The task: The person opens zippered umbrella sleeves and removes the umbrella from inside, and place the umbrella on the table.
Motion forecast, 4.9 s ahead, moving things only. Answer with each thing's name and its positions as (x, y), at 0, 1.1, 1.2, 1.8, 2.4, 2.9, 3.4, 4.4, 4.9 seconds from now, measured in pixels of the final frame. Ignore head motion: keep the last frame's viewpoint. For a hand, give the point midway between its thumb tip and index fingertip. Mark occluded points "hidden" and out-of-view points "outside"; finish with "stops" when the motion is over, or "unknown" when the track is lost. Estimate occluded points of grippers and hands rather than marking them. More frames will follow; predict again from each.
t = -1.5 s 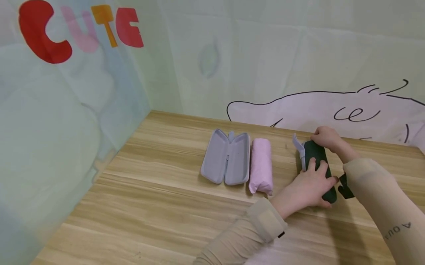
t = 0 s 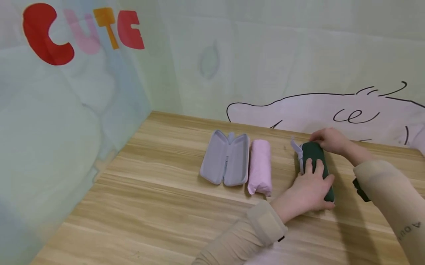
left hand: (324, 190) (322, 172) stops
right hand: (301, 141) (303, 142) (303, 142) (305, 142) (310, 144) (311, 145) (311, 146) (314, 147) (315, 150)

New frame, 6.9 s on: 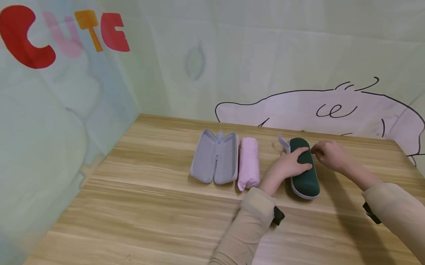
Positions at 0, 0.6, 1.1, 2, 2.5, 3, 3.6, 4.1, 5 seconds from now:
right hand: (304, 152) (304, 152) (304, 153) (306, 157) (306, 158) (307, 161) (307, 164) stops

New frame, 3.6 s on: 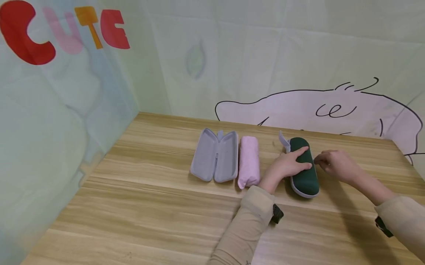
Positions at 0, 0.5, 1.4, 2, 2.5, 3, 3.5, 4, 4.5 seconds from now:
right hand: (306, 163) (307, 163) (307, 166) (308, 167) (308, 169) (308, 171) (309, 173) (310, 175) (311, 178)

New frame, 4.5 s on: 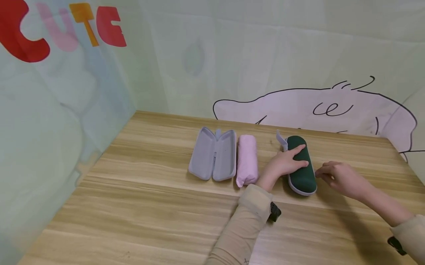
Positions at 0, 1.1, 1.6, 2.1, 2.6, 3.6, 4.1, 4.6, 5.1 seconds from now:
left hand: (297, 152) (297, 152) (297, 152) (296, 152) (296, 153) (297, 153) (308, 163) (305, 167) (302, 167)
right hand: (308, 176) (309, 180) (309, 183) (309, 185) (309, 187) (310, 191) stops

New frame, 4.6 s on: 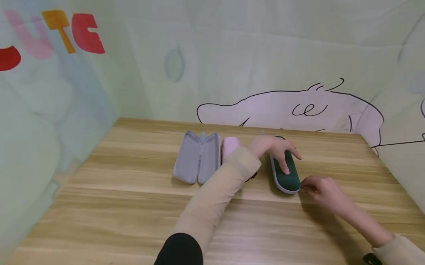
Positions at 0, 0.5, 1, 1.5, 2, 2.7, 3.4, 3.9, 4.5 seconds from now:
right hand: (292, 187) (292, 188) (294, 188) (296, 188) (297, 188) (300, 191) (301, 193) (300, 193) (298, 195)

